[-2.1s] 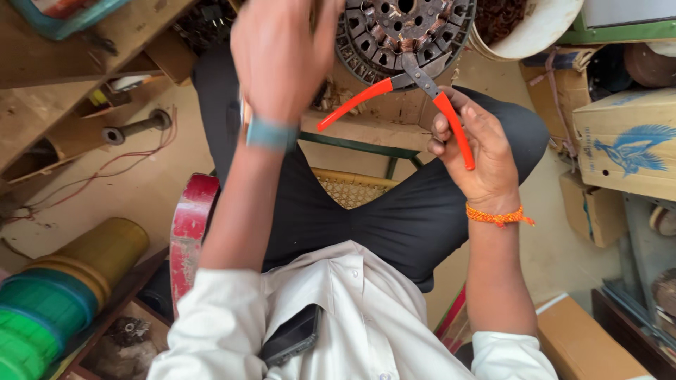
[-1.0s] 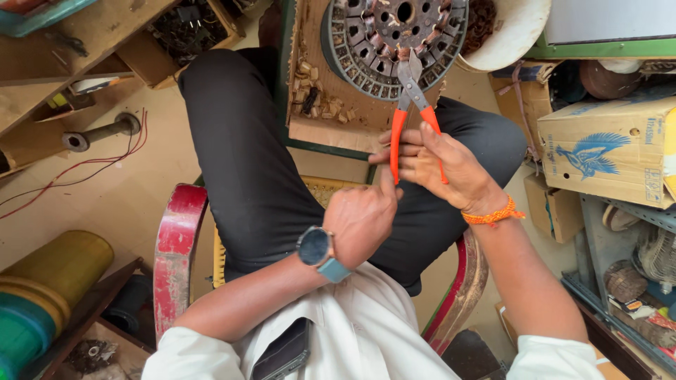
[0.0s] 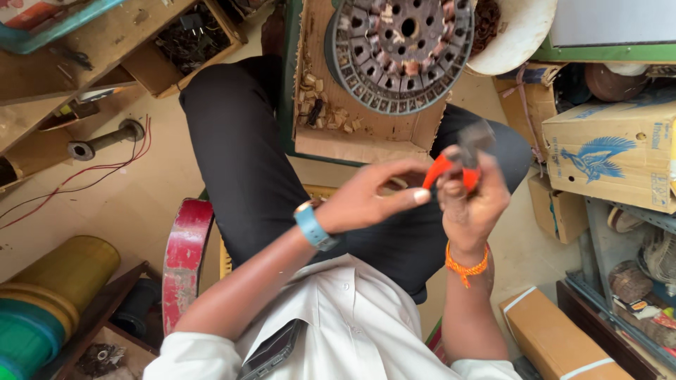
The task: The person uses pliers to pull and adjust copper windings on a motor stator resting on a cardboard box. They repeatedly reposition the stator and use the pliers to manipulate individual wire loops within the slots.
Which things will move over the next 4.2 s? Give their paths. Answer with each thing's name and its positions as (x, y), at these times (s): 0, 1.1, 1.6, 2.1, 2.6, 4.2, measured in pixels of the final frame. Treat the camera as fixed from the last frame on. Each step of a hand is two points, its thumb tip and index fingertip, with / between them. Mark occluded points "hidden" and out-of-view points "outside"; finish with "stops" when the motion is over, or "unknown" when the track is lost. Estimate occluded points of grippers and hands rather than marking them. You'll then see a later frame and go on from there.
orange-handled cutting pliers: (463, 160) (402, 64) (403, 80) (412, 68) (406, 74) (532, 132)
motor stator with cut copper windings: (408, 28) hidden hidden outside outside outside
right hand: (456, 177)/(451, 154) (438, 101)/(429, 74) (454, 87)/(460, 73) (456, 102)/(442, 85) (428, 107)/(398, 95) (487, 160)/(471, 164)

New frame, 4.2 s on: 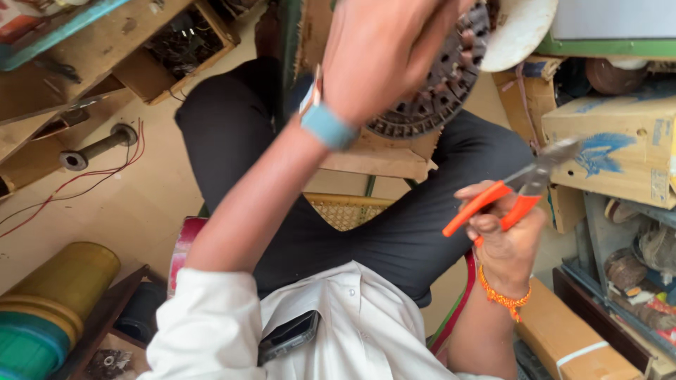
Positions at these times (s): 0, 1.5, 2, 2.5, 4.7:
orange-handled cutting pliers: (521, 185) (430, 132) (424, 142) (416, 135) (397, 143)
right hand: (484, 211)/(470, 204) (461, 145)/(448, 137) (431, 152)/(445, 144) (433, 141)/(448, 137) (432, 156)/(424, 159)

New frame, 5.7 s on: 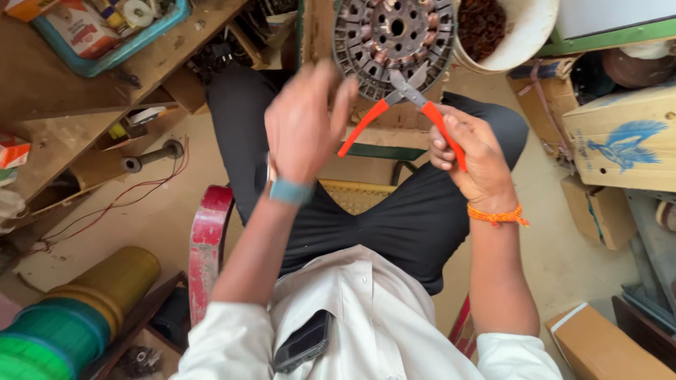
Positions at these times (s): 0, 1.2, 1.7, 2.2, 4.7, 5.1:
orange-handled cutting pliers: (405, 99) (405, 121) (415, 141) (511, 135) (400, 115) (410, 110)
motor stator with cut copper windings: (397, 27) hidden hidden (418, 43) hidden (411, 48)
right hand: (450, 116)/(427, 109) (396, 151)/(385, 160) (403, 165)/(390, 176) (511, 161)/(504, 145) (424, 131)/(419, 113) (439, 127)/(435, 114)

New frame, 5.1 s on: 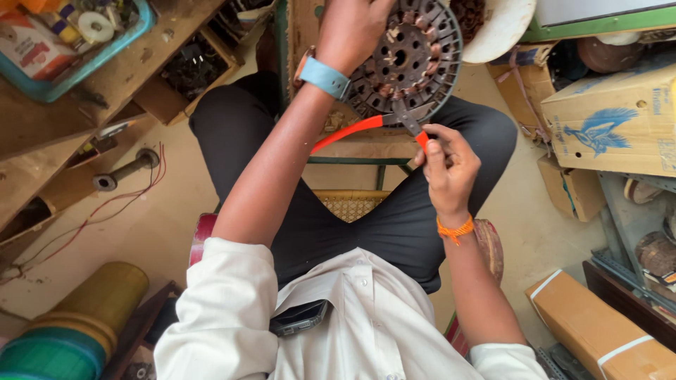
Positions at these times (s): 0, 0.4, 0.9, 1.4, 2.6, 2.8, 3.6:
orange-handled cutting pliers: (401, 121) (402, 115) (391, 116) (383, 127) (415, 154) (482, 177) (481, 64)
motor stator with cut copper windings: (399, 57) (401, 61) (401, 61) (401, 61) (394, 55) (398, 52) (398, 32)
left hand: outside outside (388, 193)/(365, 155) (360, 86)/(357, 69) (381, 3)/(383, 2) outside (458, 54)/(468, 101)
right hand: (432, 139)/(426, 124) (444, 137)/(422, 126) (420, 134)/(399, 123) (407, 141)/(366, 160) (409, 178)/(388, 169) (465, 180)/(460, 179) (490, 85)/(486, 66)

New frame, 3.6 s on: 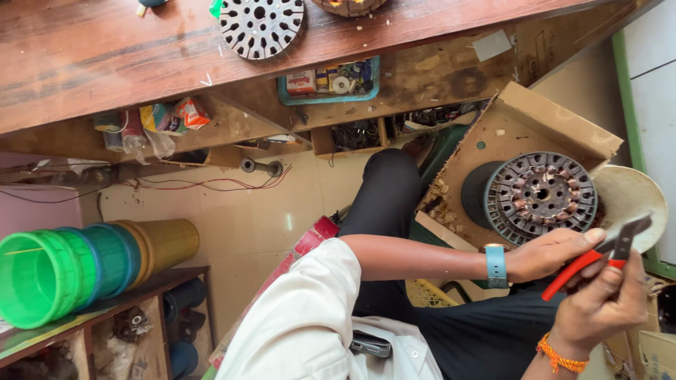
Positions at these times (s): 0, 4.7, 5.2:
orange-handled cutting pliers: (609, 250) (512, 257) (508, 249)
right hand: (616, 266)/(613, 254) (530, 280)/(533, 270) (524, 264)/(528, 271)

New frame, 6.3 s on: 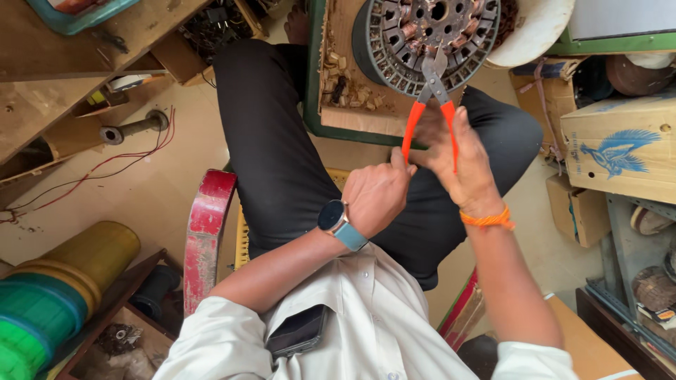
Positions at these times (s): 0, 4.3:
orange-handled cutting pliers: (433, 95) (434, 126)
motor stator with cut copper windings: (437, 16) (420, 19)
left hand: (414, 172)/(398, 169) outside
right hand: (464, 111)/(428, 104) (466, 139)/(440, 124)

